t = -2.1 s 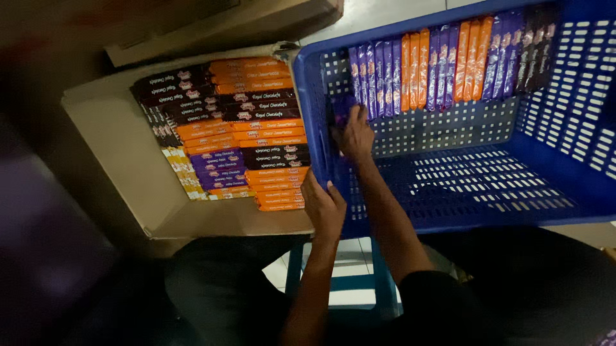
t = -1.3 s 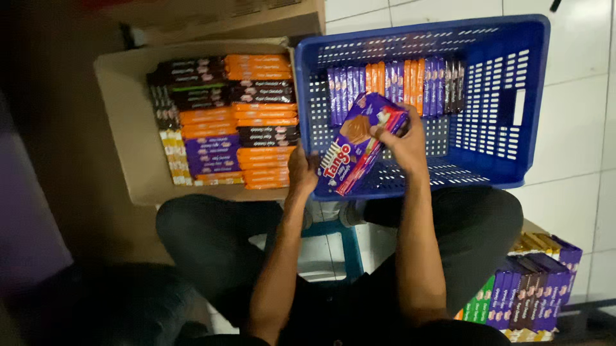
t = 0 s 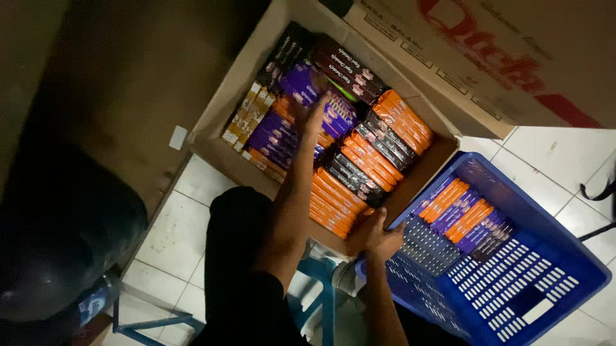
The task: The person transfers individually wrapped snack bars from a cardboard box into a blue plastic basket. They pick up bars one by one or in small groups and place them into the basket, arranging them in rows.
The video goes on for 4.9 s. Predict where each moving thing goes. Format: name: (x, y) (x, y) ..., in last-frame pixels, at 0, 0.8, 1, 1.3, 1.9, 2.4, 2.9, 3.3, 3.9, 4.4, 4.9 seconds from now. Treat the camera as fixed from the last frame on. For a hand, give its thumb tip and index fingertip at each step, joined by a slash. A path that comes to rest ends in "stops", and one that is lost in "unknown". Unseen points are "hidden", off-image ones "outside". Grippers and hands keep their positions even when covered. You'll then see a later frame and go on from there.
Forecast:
bunch of purple wafer packs: (320, 100) (332, 88) stops
bunch of purple wafer packs: (418, 180) (418, 180) (418, 180) (418, 180) (418, 180) (418, 180) (418, 180) (418, 174) (418, 233) (412, 272) (282, 174)
left hand: (342, 93)/(334, 102) (337, 85)/(333, 97) (334, 86)/(332, 101) (342, 103)/(335, 106) (379, 247)/(373, 224) (391, 218)/(387, 203) (387, 221)/(378, 208) (394, 223)/(382, 209) (391, 224)/(385, 209) (404, 261)/(377, 218) (269, 157)/(278, 153)
right hand: (385, 208)/(400, 221) (383, 207)/(403, 220) (382, 207)/(402, 221) (378, 206)/(396, 221) (371, 244)/(373, 224) (408, 251)/(408, 250) (398, 188)/(424, 190) (411, 188)/(412, 189) (408, 237)/(413, 240) (391, 317)/(424, 291) (373, 218)/(384, 227)

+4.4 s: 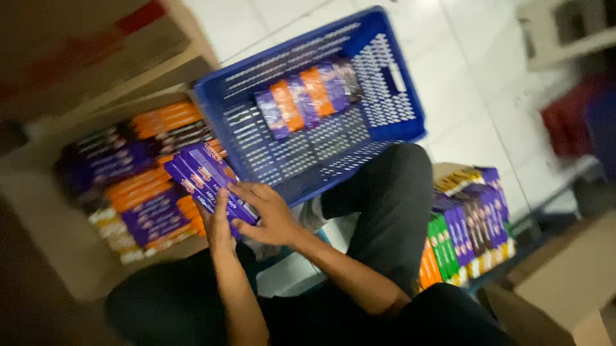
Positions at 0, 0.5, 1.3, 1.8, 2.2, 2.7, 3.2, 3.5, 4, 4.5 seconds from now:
bunch of purple wafer packs: (212, 187) (103, 245) (120, 186) (113, 185) (126, 184) (114, 185) stops
left hand: (226, 184)/(197, 185) (84, 249)/(103, 237) (123, 184)/(138, 189) (116, 182)/(138, 185) (127, 194)/(151, 188) (173, 186)/(161, 184) (243, 176)/(222, 168) (228, 163)/(206, 149) (231, 161)/(212, 154) (234, 162)/(215, 155)
right hand: (233, 223)/(228, 186) (233, 180)/(253, 173) (229, 181)/(246, 177) (235, 181)/(247, 174) (234, 182)/(249, 171) (237, 183)/(248, 166) (287, 178)/(286, 170) (307, 163)/(314, 160) (271, 141)/(280, 129) (268, 137)/(284, 122)

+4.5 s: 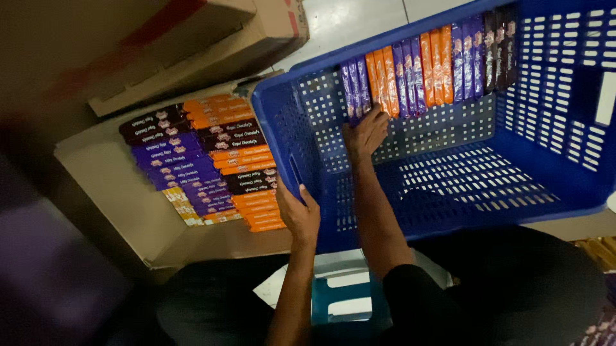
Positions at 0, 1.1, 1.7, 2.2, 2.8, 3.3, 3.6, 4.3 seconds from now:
bunch of purple wafer packs: (357, 89) (203, 279) (177, 221) (187, 192) (186, 192) (190, 195) stops
left hand: (299, 186)/(278, 174) (220, 263)/(224, 238) (160, 216)/(187, 213) (173, 186)/(196, 200) (181, 190)/(194, 192) (221, 192)/(219, 193) (296, 238)/(288, 223) (294, 185)/(272, 171)
right hand: (351, 123)/(377, 106) (241, 328)/(238, 300) (290, 176)/(315, 165) (295, 175)/(321, 164) (295, 178)/(316, 172) (295, 181)/(317, 167) (302, 198)/(314, 179) (393, 179)/(401, 172)

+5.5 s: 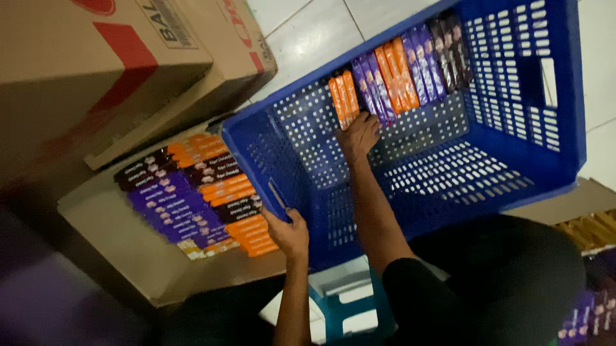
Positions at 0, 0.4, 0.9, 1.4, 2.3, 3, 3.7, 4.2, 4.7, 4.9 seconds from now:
bunch of orange wafer packs: (345, 98) (345, 158) (292, 268) (178, 316) (194, 250) (200, 247) (188, 254) (198, 243) (192, 245) (192, 245)
left hand: (285, 209)/(267, 201) (285, 216)/(259, 205) (252, 272)/(246, 241) (178, 315)/(178, 306) (183, 241)/(211, 246) (198, 237)/(214, 246) (182, 244)/(203, 238) (202, 230)/(213, 226) (231, 235)/(223, 228) (264, 265)/(256, 247)
right hand: (339, 128)/(365, 116) (346, 173)/(371, 160) (299, 304)/(322, 275) (272, 257)/(295, 226) (287, 231)/(302, 222) (290, 229)/(306, 222) (292, 231)/(305, 228) (285, 232)/(300, 228) (278, 233)/(292, 222) (289, 259)/(307, 242)

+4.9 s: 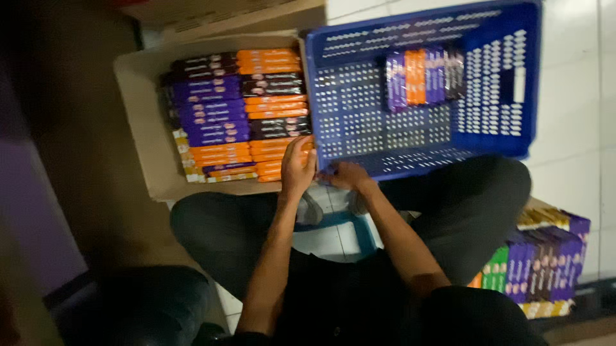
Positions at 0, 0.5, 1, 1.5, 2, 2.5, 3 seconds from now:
bunch of purple wafer packs: (397, 81) (397, 81) (397, 81) (391, 78) (386, 102) (377, 106) (242, 177)
left hand: (313, 149)/(309, 136) (345, 147)/(342, 142) (341, 146)/(342, 145) (342, 147)/(341, 147) (344, 150)/(343, 150) (351, 132)/(342, 118) (221, 170)/(229, 170)
right hand: (317, 173)/(329, 172) (393, 139)/(395, 139) (396, 108)/(421, 97) (380, 107)/(404, 93) (380, 111)/(393, 115) (373, 138)/(391, 122) (308, 169)/(324, 151)

